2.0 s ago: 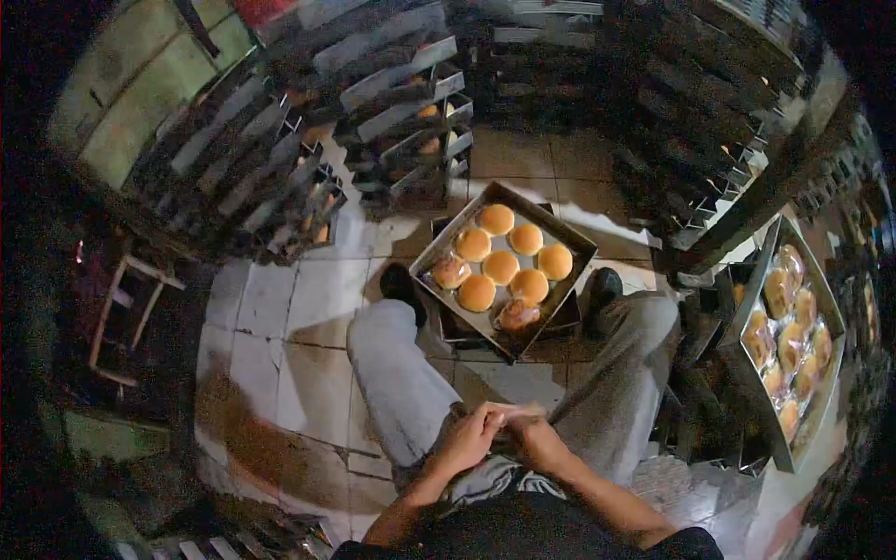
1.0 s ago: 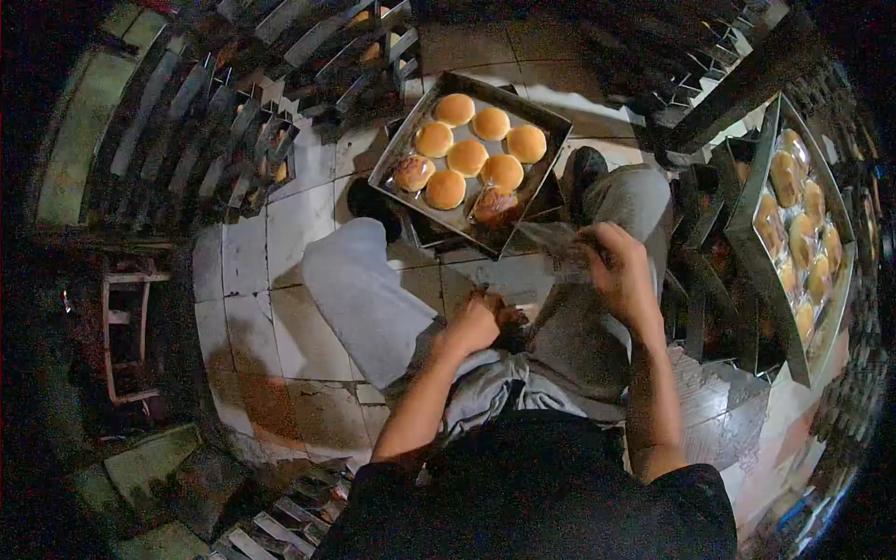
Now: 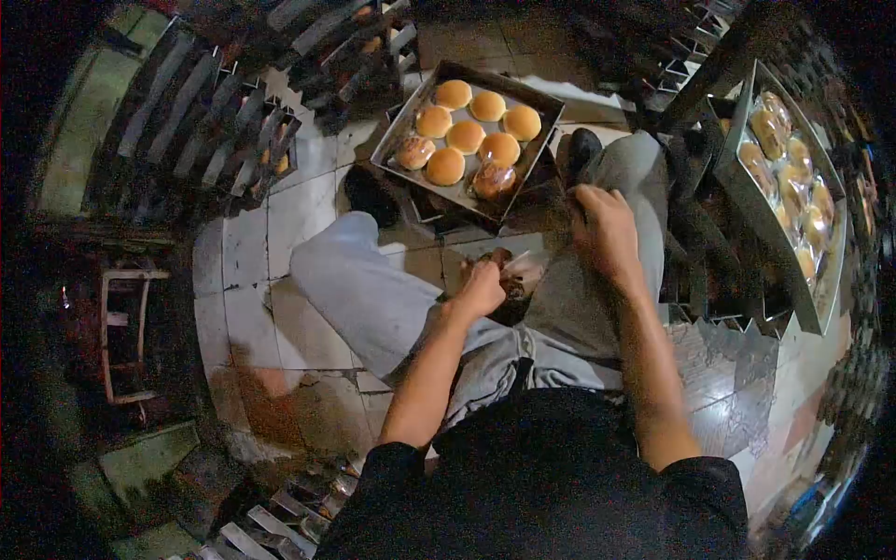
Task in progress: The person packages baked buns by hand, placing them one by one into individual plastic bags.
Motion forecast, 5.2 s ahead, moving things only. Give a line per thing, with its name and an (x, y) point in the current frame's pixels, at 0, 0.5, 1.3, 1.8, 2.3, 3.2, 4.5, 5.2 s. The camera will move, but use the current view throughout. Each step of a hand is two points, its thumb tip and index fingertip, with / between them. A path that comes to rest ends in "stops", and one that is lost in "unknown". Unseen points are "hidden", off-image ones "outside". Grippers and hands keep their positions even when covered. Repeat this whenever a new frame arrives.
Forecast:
round golden bun: (445, 167) (445, 167) (445, 167) (445, 167) (445, 167) (453, 196) (397, 229) (418, 235)
stack of plastic bags: (515, 281) (508, 285) (490, 282) stops
clear printed plastic bag: (554, 210) (550, 201) (499, 258) (503, 235) (365, 200) (377, 161) (413, 231) (440, 240)
left hand: (492, 287)/(496, 262) (498, 310)/(497, 308) (486, 230)/(492, 224) (472, 233)/(489, 202) (311, 176)/(318, 169) (319, 166)/(337, 145) (354, 258)/(347, 250) (328, 239)/(310, 242)
right hand: (580, 209)/(581, 199) (587, 210)/(589, 200) (538, 260)/(526, 237) (494, 273)/(475, 222) (398, 217)/(380, 182) (460, 192)/(447, 181) (409, 209)/(404, 202) (396, 182)/(402, 172)

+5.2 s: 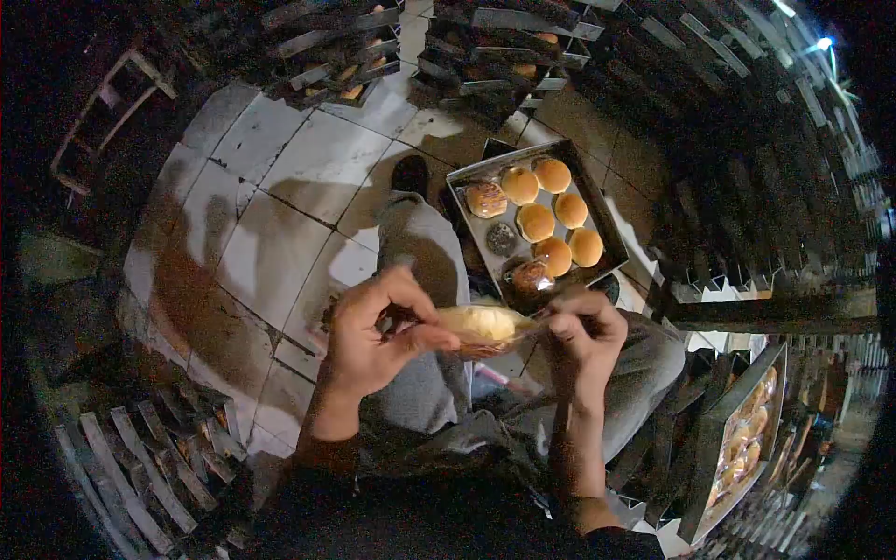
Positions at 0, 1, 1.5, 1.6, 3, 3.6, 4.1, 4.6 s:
round golden bun: (483, 329) (424, 346) (507, 248) stops
round golden bun: (585, 248) (585, 248) (585, 248) (585, 248) (585, 248) (586, 253) (641, 275) (543, 285)
clear printed plastic bag: (483, 329) (423, 345) (507, 248) stops
clear printed plastic bag: hidden hidden hidden hidden (634, 330) (463, 174) (524, 228) (584, 300)
left hand: (453, 334)/(426, 315) (411, 379)/(403, 368) (477, 244)/(479, 231) (481, 249)/(482, 236) (592, 338)/(598, 301) (450, 183)/(460, 175) (475, 197)/(491, 199) (481, 194)/(525, 205)
right hand: (543, 316)/(549, 305) (475, 348)/(455, 359) (563, 273)/(574, 260) (544, 308)/(550, 299) (532, 369)/(601, 304) (581, 252)/(590, 245) (660, 295)/(642, 275) (562, 360)/(563, 317)

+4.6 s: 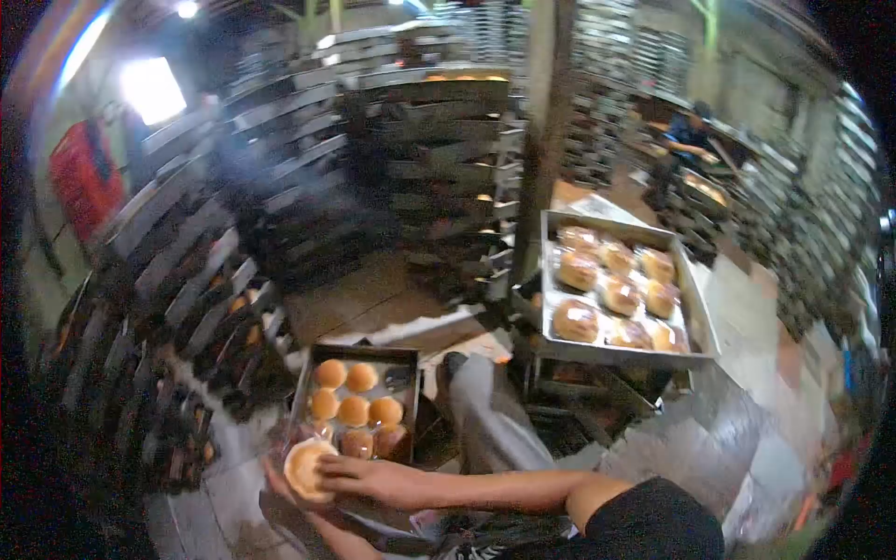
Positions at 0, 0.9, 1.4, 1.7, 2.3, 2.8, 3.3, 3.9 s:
round golden bun: (311, 470) (329, 439) (327, 522) (310, 534) (324, 515) (335, 537) (375, 431) (396, 375)
clear printed plastic bag: (309, 462) (340, 437) (331, 520) (320, 530) (333, 512) (337, 537) (376, 431) (396, 375)
left hand: (264, 459)/(288, 437) (299, 461)/(305, 439) (320, 542)/(330, 538) (287, 544)/(280, 539) (281, 533)/(279, 540) outside (355, 481)/(328, 462) (346, 471)/(345, 468)
right hand: (352, 491)/(323, 476) (344, 485)/(343, 482) (338, 506)/(332, 502) (309, 518)/(301, 513) (321, 493)/(326, 490) (349, 516)/(357, 524) (361, 408)/(357, 410) (432, 532)/(432, 517)

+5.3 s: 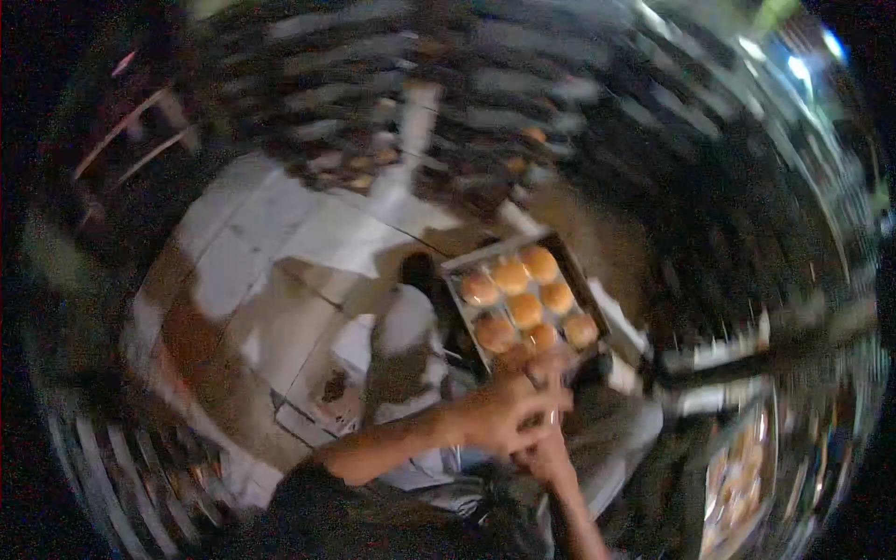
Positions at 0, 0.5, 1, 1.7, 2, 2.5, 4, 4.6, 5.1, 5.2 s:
round golden bun: (540, 340) (540, 337) (554, 350) (513, 343) (505, 328) (462, 380) (502, 371) (552, 346) stops
clear printed plastic bag: (546, 381) (422, 300) (458, 297) (511, 338) (505, 328) (456, 374) (502, 370) (552, 346) stops
clear printed plastic bag: hidden hidden hidden hidden hidden hidden hidden (468, 459) (513, 443) (518, 442)
left hand: (536, 425)/(561, 395) (424, 283)/(434, 276) (465, 285)/(479, 280) (486, 323)/(509, 318) (486, 321)/(506, 314) (440, 386)/(456, 373) (494, 427)/(503, 399) (474, 408)/(476, 399) (493, 441)/(499, 426) (492, 421)/(508, 407)
right hand: (509, 445)/(534, 394) (544, 351)/(554, 345) (581, 351)/(568, 345) (505, 398)/(510, 365) (499, 390)/(501, 363) (503, 418)/(506, 407) (534, 370)/(527, 361) (477, 460)/(481, 450) (541, 440)/(542, 427) (540, 452)/(540, 442)

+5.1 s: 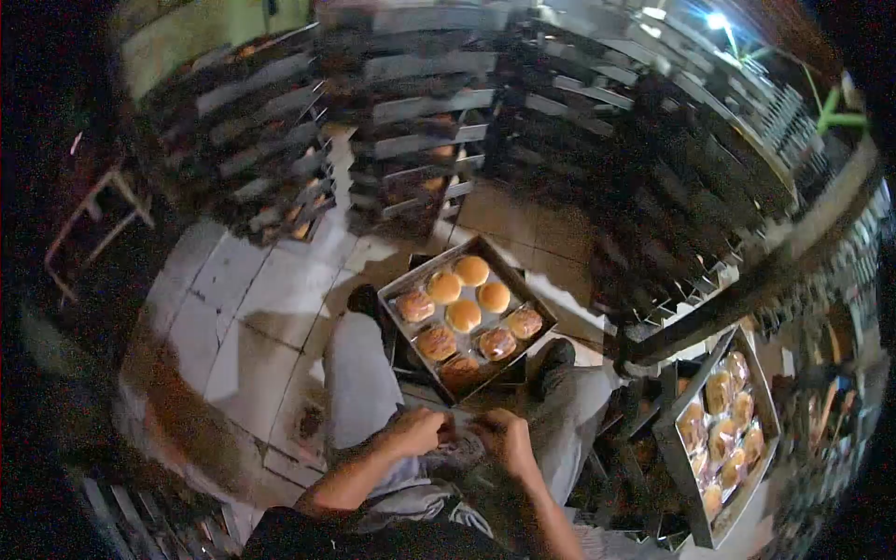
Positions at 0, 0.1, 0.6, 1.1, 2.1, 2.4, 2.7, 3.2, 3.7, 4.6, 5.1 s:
round golden bun: (463, 315) (463, 315) (463, 315) (461, 313) (432, 357) (429, 353) (456, 339) (408, 393) (450, 467) (379, 320) (369, 402)
clear printed plastic bag: (459, 437) (458, 434) (472, 361) (364, 305) (437, 344) (431, 344) (460, 340) (407, 389) (453, 464) (386, 318) (373, 399)
left hand: (443, 439)/(447, 424) (436, 420)/(449, 405) (488, 381)/(485, 345) (331, 293)/(345, 281) (405, 331)/(433, 326) (397, 327)/(412, 320) (435, 340)/(452, 333) (343, 326)/(381, 321) (400, 453)/(445, 472) (316, 314)/(379, 301) (345, 414)/(331, 390)
right hand: (480, 427)/(480, 415) (480, 439)/(480, 430) (447, 409)/(480, 346) (454, 312)/(463, 294) (445, 401)/(433, 363) (431, 381)/(435, 353) (444, 383)/(443, 358) (440, 474)/(442, 469) (449, 411)/(457, 420) (431, 506)/(414, 487) (395, 395)/(393, 386)

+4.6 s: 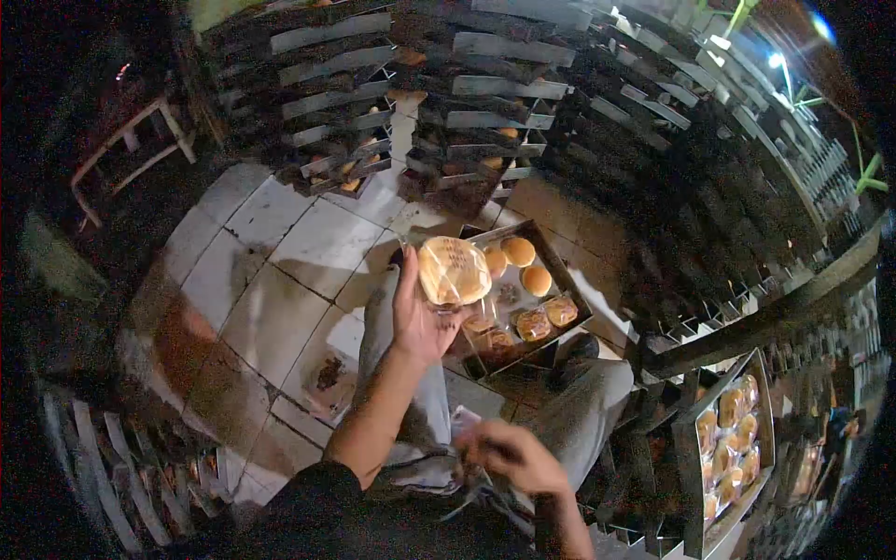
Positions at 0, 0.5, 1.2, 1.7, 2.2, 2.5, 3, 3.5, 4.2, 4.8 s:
round golden bun: (454, 270) (421, 352) (435, 331) (434, 343) (447, 318) (456, 340) (423, 384) (420, 338) (511, 294) (511, 294)
clear printed plastic bag: (454, 273) (421, 351) (438, 335) (433, 344) (448, 320) (458, 343) (424, 385) (420, 339) (511, 294) (511, 294)
left hand: (400, 249)/(466, 248) (403, 358)/(392, 332) (404, 294)/(389, 297) (413, 360)/(407, 354) (408, 335)/(399, 321) (400, 327)/(389, 319) (382, 334)/(371, 333) (398, 325)/(381, 329) (472, 336)/(464, 309) (498, 372)/(493, 359)
right hand: (476, 462)/(463, 441) (461, 345)/(461, 335) (473, 303)/(473, 305) (464, 353)/(460, 343) (490, 336)/(492, 337) (474, 335)/(484, 328) (461, 356)/(463, 351) (466, 338)/(467, 339) (521, 304)/(518, 309) (466, 447)/(470, 430)

